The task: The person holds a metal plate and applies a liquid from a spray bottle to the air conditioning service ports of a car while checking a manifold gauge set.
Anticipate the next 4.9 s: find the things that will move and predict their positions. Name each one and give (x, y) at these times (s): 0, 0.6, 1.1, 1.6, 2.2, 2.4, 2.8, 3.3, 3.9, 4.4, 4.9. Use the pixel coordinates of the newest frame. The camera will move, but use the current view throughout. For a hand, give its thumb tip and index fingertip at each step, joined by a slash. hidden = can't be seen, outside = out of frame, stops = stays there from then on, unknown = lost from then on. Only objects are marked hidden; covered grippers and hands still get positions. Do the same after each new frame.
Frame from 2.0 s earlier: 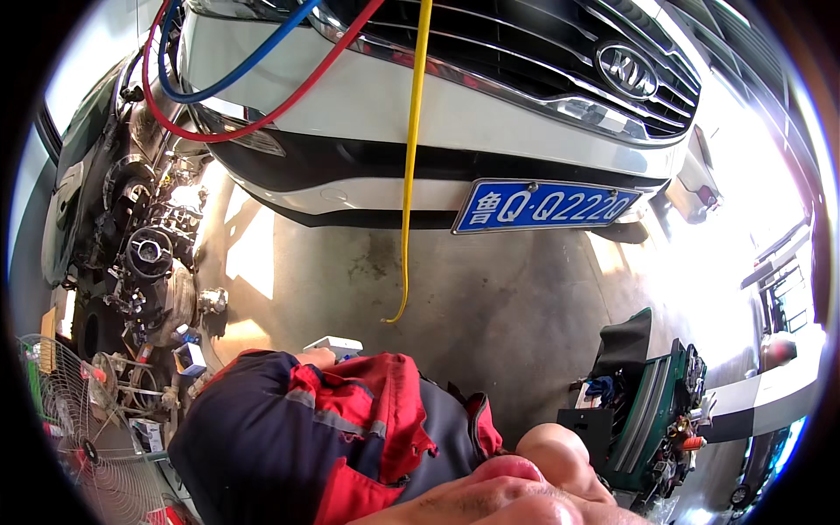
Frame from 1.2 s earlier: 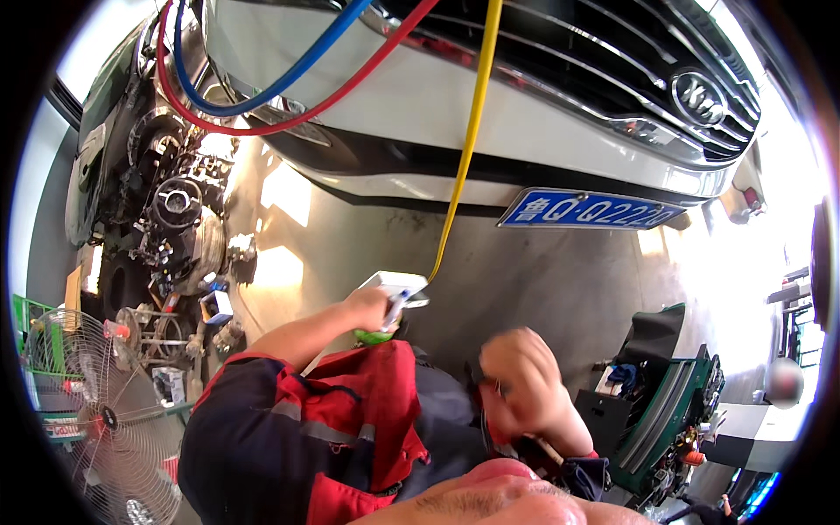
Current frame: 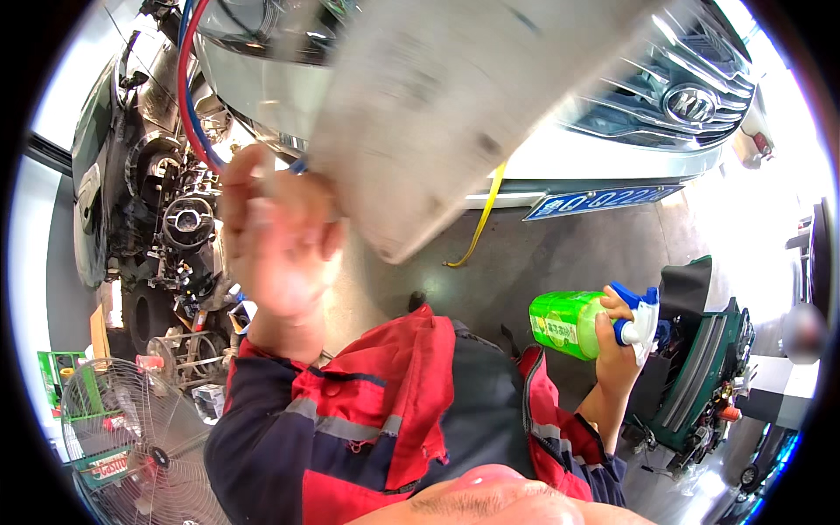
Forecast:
grey metal plate-like work lamp with bracket: (453, 98) (305, 71) (369, 44) (380, 77) (350, 124) (351, 133) (372, 136) (357, 125) (349, 120) (370, 110) (406, 98)
green spray bottle with blue and white trigger: (584, 324) (551, 291) (513, 283) (506, 295) (490, 286) (484, 284) (475, 278) (471, 272) (530, 245) (596, 201) (583, 109)
left hand: (252, 206)/(259, 130) (260, 195)/(286, 183) (323, 178)/(325, 180) (331, 157)/(338, 165) (307, 187)/(316, 190) (305, 190)/(316, 194) (321, 184)/(331, 179) (304, 179)/(318, 177) (294, 170)/(301, 180) (310, 153)/(319, 160) (350, 126)/(355, 134)
right hand: (602, 317)/(611, 311) (559, 286)/(561, 287) (503, 289)/(510, 281) (495, 300)/(502, 294) (480, 293)/(485, 284) (476, 289)/(479, 281) (466, 283)/(468, 274) (462, 276)/(465, 272) (540, 229)/(542, 233) (641, 183)/(630, 182) (617, 102)/(609, 92)

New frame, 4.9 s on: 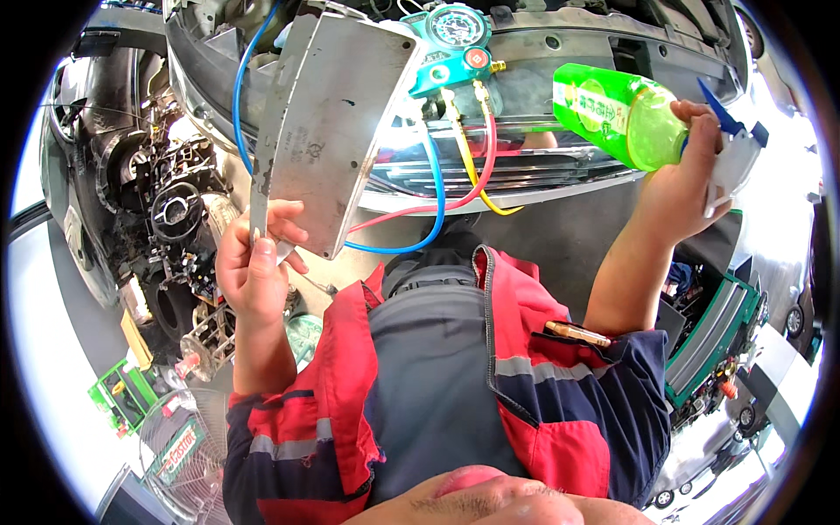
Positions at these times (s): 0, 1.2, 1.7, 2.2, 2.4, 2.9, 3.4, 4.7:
grey metal plate-like work lamp with bracket: (331, 131) (349, 113) (365, 108) (372, 92) (390, 76) (397, 94) (398, 60) (406, 111)
green spray bottle with blue and white trigger: (637, 122) (600, 95) (624, 108) (526, 137) (452, 190) (412, 173) (422, 173) (488, 226)
left hand: (259, 237)/(274, 231) (272, 176)/(279, 183) (291, 158)/(294, 167) (274, 127)/(270, 137) (293, 93)/(286, 97) (293, 54)/(287, 62) (306, 26)/(307, 36) (282, 53)/(286, 52)
right hand: (695, 128)/(688, 110) (686, 92)/(666, 77) (709, 109)/(696, 85) (541, 135)/(519, 94) (458, 196)/(448, 185) (416, 180)/(420, 182) (426, 173)/(429, 169) (437, 166)/(421, 158)

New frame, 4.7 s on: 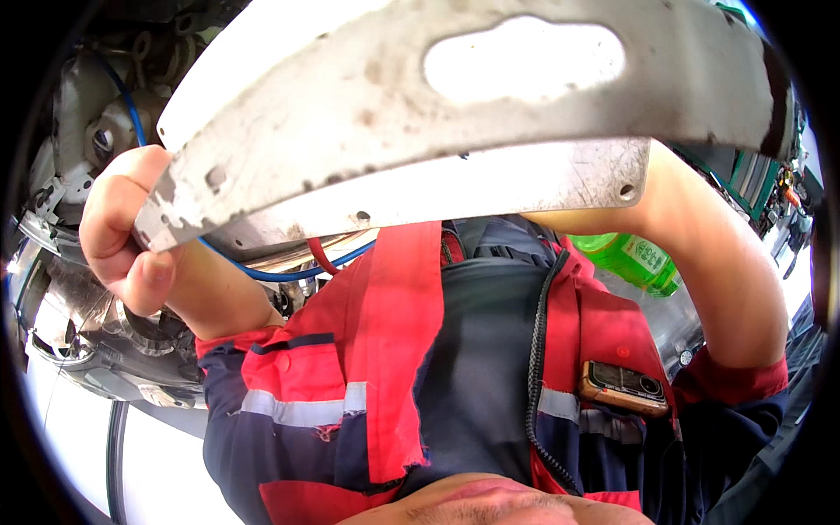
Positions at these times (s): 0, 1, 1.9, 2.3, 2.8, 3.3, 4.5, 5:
grey metal plate-like work lamp with bracket: (420, 131) (428, 101) (432, 117) (429, 102) (434, 104) (428, 98) (423, 94) (418, 94)
green spray bottle with blue and white trigger: (627, 257) (623, 260) (624, 282) (623, 278) (622, 273) (623, 268) (614, 259) (619, 259)
left hand: (157, 263)/(156, 232) (181, 234)/(179, 212) (192, 238)/(191, 215) (192, 236)/(189, 208) (206, 229)/(195, 211) (208, 227)/(198, 210) stops
right hand: (510, 174)/(472, 165) (521, 172)/(493, 153) (526, 176)/(515, 168) (532, 196)/(509, 184) (530, 183)/(515, 168) (535, 156)/(523, 147) (532, 169)/(532, 169) (536, 177)/(521, 159)

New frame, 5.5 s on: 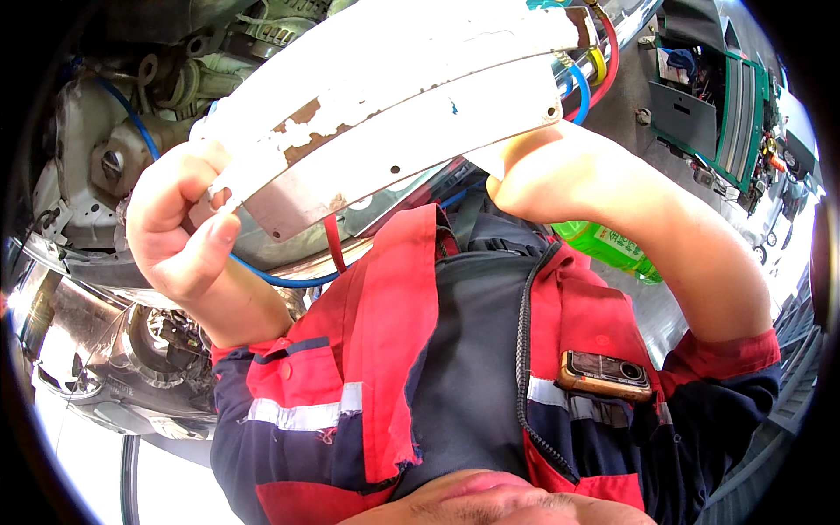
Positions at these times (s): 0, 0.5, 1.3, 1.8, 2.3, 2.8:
left hand: (227, 225)/(212, 220) (236, 225)/(221, 215) (239, 217)/(227, 207) stops
right hand: (509, 169)/(496, 168) (506, 167)/(492, 154) (511, 173)/(509, 160) (514, 158)/(498, 151) (506, 161)/(508, 160) (500, 163)/(496, 161)

